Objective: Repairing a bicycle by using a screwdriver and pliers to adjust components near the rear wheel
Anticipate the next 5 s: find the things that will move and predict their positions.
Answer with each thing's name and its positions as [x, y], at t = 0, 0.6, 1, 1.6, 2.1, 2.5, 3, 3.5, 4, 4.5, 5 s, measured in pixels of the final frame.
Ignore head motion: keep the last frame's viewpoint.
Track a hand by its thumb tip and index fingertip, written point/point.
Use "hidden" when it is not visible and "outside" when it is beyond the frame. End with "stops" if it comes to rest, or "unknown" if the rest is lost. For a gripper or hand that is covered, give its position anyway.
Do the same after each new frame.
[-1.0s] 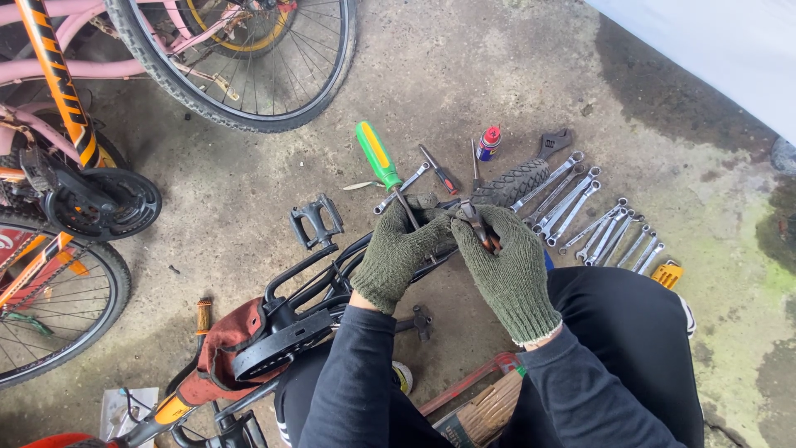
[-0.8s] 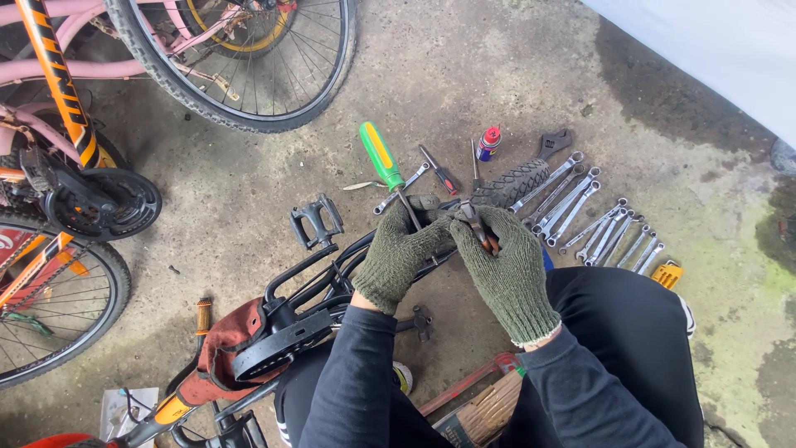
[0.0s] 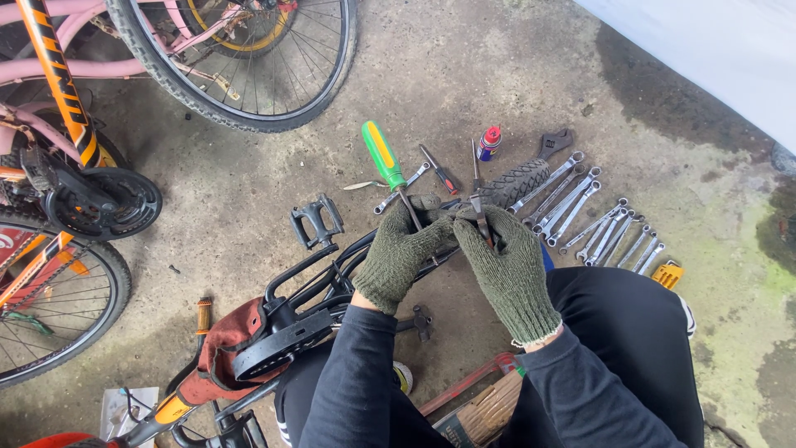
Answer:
right hand: [444, 228]/[456, 209] [463, 229]/[462, 218] [464, 233]/[470, 210] [473, 224]/[463, 231] [480, 229]/[467, 259] [469, 230]/[471, 221] [469, 227]/[463, 235] [479, 226]/[460, 240] [453, 226]/[461, 212] [457, 236]/[467, 221] [442, 233]/[466, 231]

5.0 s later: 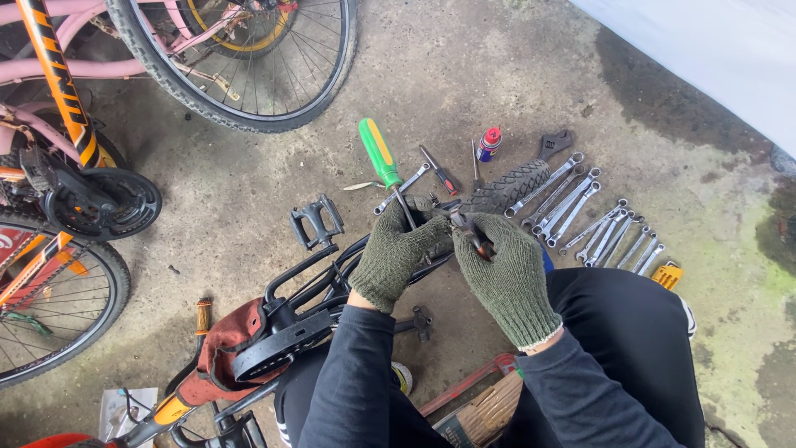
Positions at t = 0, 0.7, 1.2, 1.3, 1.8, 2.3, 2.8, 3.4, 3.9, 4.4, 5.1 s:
right hand: [442, 233]/[466, 231] [449, 232]/[467, 223] [452, 230]/[469, 222] [453, 232]/[470, 222] [455, 230]/[481, 208] [455, 232]/[469, 216] [447, 234]/[463, 218] [456, 223]/[468, 220] [455, 225]/[465, 219] [454, 224]/[466, 215] [462, 234]/[464, 221]

